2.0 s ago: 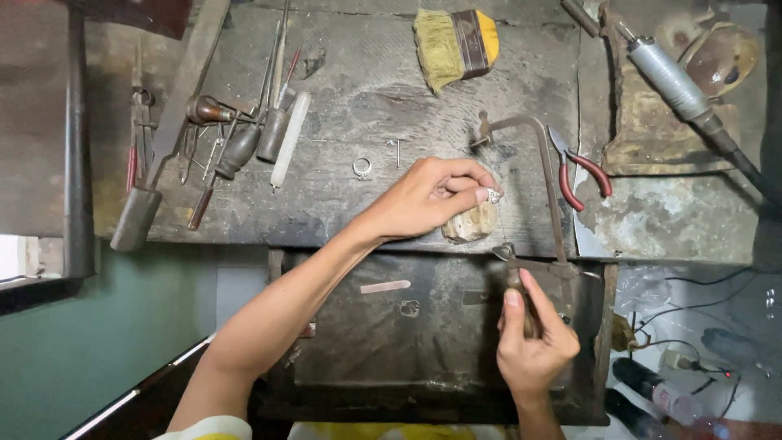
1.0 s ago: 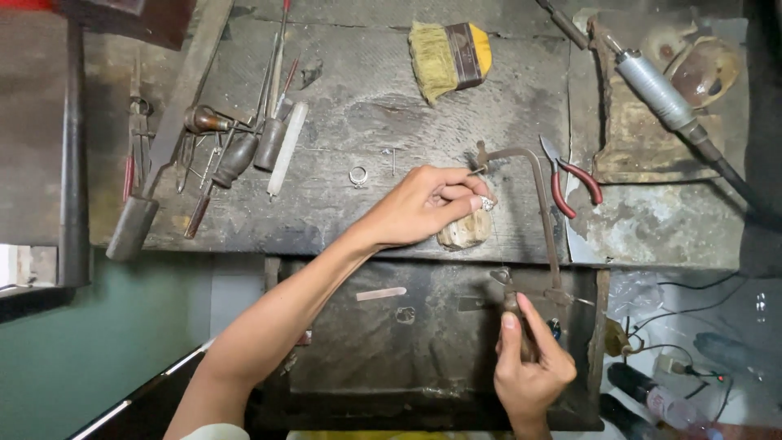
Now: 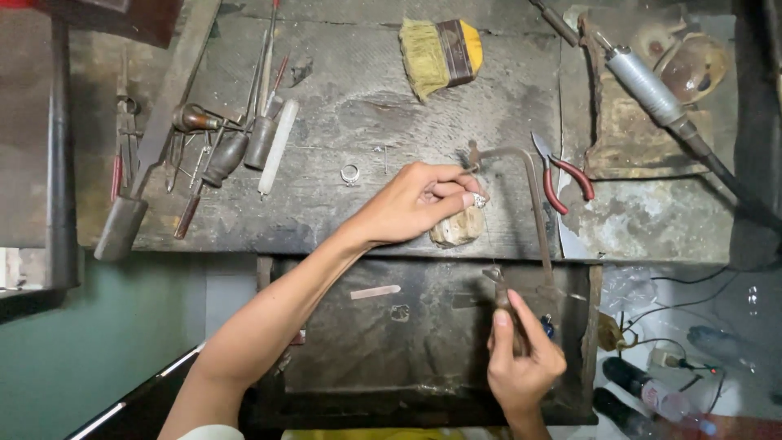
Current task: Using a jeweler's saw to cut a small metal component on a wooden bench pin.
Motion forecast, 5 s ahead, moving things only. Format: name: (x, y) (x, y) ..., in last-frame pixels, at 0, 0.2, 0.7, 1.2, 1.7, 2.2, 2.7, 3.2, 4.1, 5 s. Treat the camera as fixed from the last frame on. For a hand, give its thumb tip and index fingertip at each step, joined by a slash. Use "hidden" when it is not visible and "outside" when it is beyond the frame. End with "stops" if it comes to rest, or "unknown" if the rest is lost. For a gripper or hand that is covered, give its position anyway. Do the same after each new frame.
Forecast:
jeweler's saw: (523, 257) (517, 243) (521, 247) (521, 246) (521, 240) (522, 263) (519, 233) (525, 259) stops
right hand: (502, 313)/(513, 293) (494, 303)/(506, 281) (500, 305)/(511, 283) (497, 308)/(510, 284) (503, 301)/(512, 278) (502, 323)/(511, 300) (500, 294)/(510, 272) (507, 317)/(518, 293) stops

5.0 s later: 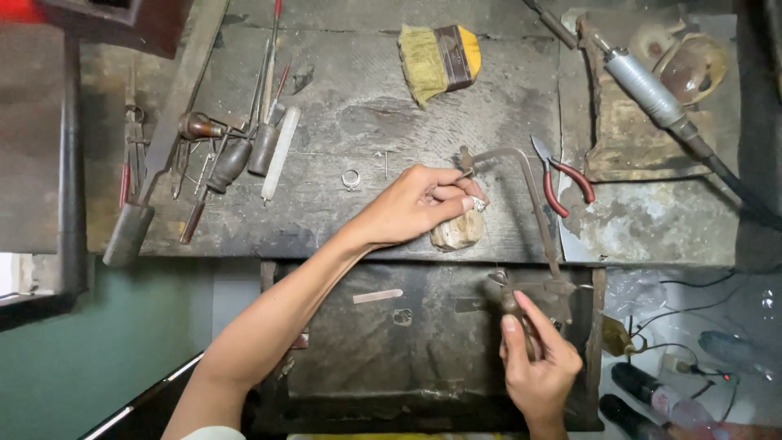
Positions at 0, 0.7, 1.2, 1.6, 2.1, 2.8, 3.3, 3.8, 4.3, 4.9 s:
jeweler's saw: (527, 258) (527, 247) (527, 253) (526, 244) (532, 255) (476, 262) (467, 243) (460, 248) (458, 247) (469, 245)
silver ring with ornate setting: (478, 204) (479, 204) (477, 204) (476, 203) (477, 203) (454, 204) stops
left hand: (471, 201)/(477, 208) (470, 202)/(480, 208) (469, 201)/(479, 207) (470, 203)/(480, 207) (468, 202)/(477, 209) (446, 205)/(456, 195) (446, 206)/(433, 213) (438, 207)/(434, 212) (441, 208)/(454, 190) (446, 206)/(440, 211)
right hand: (510, 320)/(518, 293) (512, 308)/(519, 282) (510, 318)/(518, 290) (511, 307)/(519, 280) (517, 318)/(526, 292) (482, 324)/(494, 301) (480, 300)/(486, 276) (479, 298)/(484, 271) (479, 298)/(483, 270) (478, 306)/(491, 288)

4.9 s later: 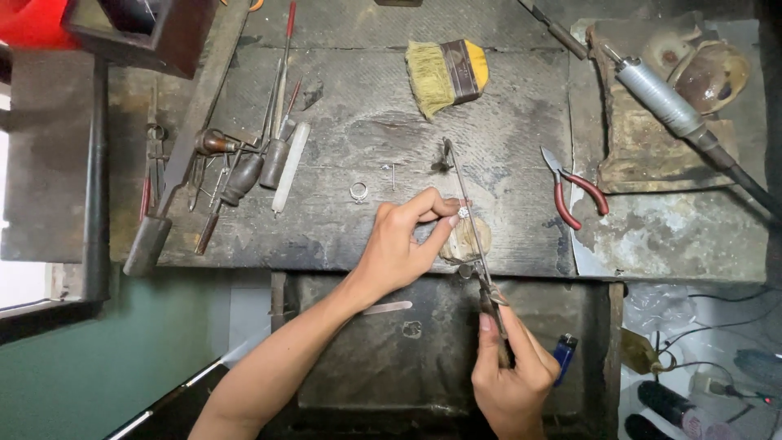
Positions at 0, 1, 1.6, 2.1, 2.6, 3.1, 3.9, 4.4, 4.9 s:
jeweler's saw: (478, 258) (493, 259) (490, 257) (491, 260) (477, 257) (473, 255) (496, 268) (494, 260) (497, 267)
left hand: (453, 219)/(446, 224) (453, 219)/(448, 225) (451, 221)/(449, 211) (468, 226)/(454, 228) (460, 222)/(455, 225) (458, 219)/(451, 228) (459, 217)/(459, 221) (458, 219)/(461, 216) (457, 217)/(458, 221)
right hand: (487, 320)/(500, 302) (489, 322)/(497, 296) (495, 323)/(495, 318) (490, 321)/(495, 310) (483, 317)/(494, 300) (480, 317)/(489, 295) (489, 334)/(497, 313) (491, 322)/(501, 299) (490, 330)/(501, 308)

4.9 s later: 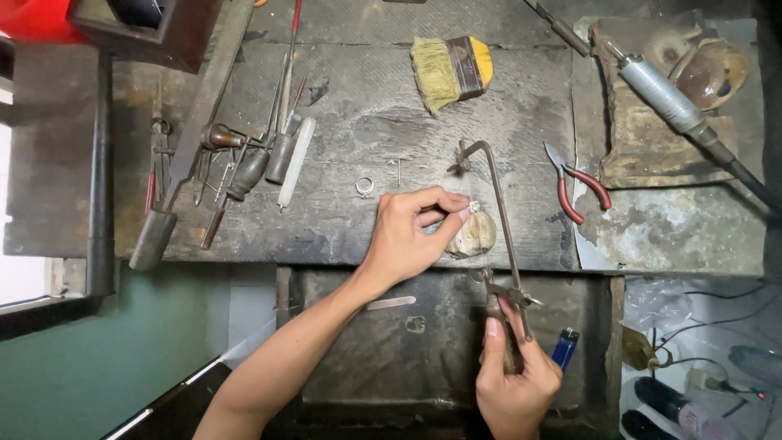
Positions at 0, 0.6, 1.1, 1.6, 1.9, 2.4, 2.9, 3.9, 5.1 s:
jeweler's saw: (501, 262) (500, 256) (502, 259) (495, 262) (474, 256) (450, 255) (452, 254) (471, 262) (462, 253)
silver ring with ornate setting: (473, 207) (472, 207) (473, 208) (454, 222) (444, 231) (442, 238) (442, 239) (444, 240) (472, 208)
left hand: (463, 212)/(464, 216) (463, 214)/(466, 213) (464, 213)/(463, 216) (458, 232)/(459, 209) (442, 236)/(440, 236) (438, 241)/(440, 247) (439, 240)/(441, 246) (446, 248)/(439, 245) (463, 215)/(468, 199)
right hand: (495, 324)/(506, 303) (496, 319)/(505, 297) (499, 322)/(506, 300) (492, 325)/(499, 308) (473, 321)/(491, 303) (456, 319)/(469, 297) (457, 316)/(469, 297) (469, 322)/(486, 309) (476, 312)/(487, 292)

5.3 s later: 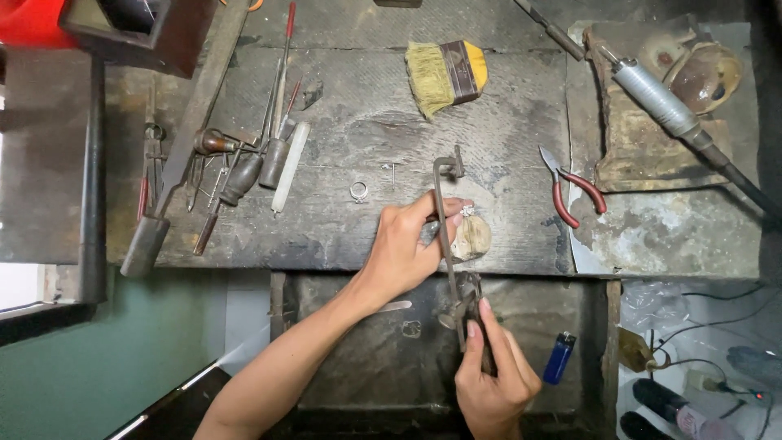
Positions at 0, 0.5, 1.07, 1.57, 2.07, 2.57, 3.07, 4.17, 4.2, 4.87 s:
jeweler's saw: (457, 265) (504, 261) (552, 239) (539, 226) (539, 226) (539, 226) (539, 226) (539, 188) (547, 172) (523, 97)
silver ring with ornate setting: (467, 210) (460, 211) (455, 209) (416, 234) stops
silver rotary tool handpiece: (655, 98) (655, 98) (655, 98) (655, 98) (655, 98) (655, 98) (652, 99) (492, 326) (490, 329) (500, 345)
left hand: (457, 219)/(459, 207) (454, 220)/(460, 207) (455, 224)/(449, 204) (419, 291)/(426, 287) (432, 367)/(445, 351) (405, 353)/(445, 335) (435, 341)/(471, 321) (441, 335)/(418, 339) (441, 338)/(415, 341) (455, 346)/(434, 349)
right hand: (473, 323)/(483, 306) (507, 324)/(525, 305) (584, 286)/(595, 274) (567, 284)/(602, 266) (463, 359)/(450, 318) (573, 279)/(589, 242) (706, 155)/(728, 146) (570, 235)/(594, 226) (575, 226)/(600, 216) (540, 114)/(577, 114)

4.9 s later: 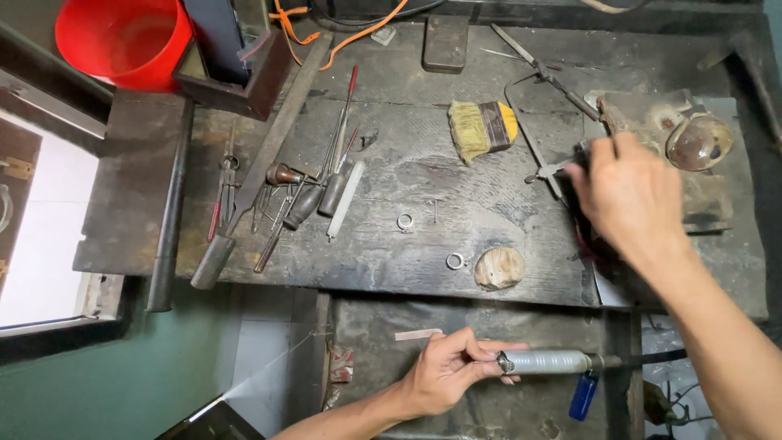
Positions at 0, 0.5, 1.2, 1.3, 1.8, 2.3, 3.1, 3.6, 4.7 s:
silver rotary tool handpiece: (544, 362) (527, 368) (540, 358) (536, 349) (561, 311) (563, 315) (527, 321) (518, 318) (558, 342)
small metal chuck key: hidden hidden hidden (371, 207) (552, 336) (530, 317) (510, 308) (506, 305) hidden
left hand: (497, 365)/(478, 367) (506, 375)/(488, 373) (498, 361)/(481, 363) (496, 350)/(479, 349) (512, 310)/(509, 300) (511, 316)/(511, 310) (500, 314)/(496, 317) (490, 309)/(485, 311) (266, 233)/(262, 218)
right hand: (568, 164)/(600, 165) (282, 185)/(292, 190) (307, 182)/(306, 177) (373, 207)/(379, 199) (559, 342)/(580, 310) (532, 327)/(539, 326) (529, 306)/(513, 308) (545, 324)/(517, 304) (546, 344)/(544, 330)

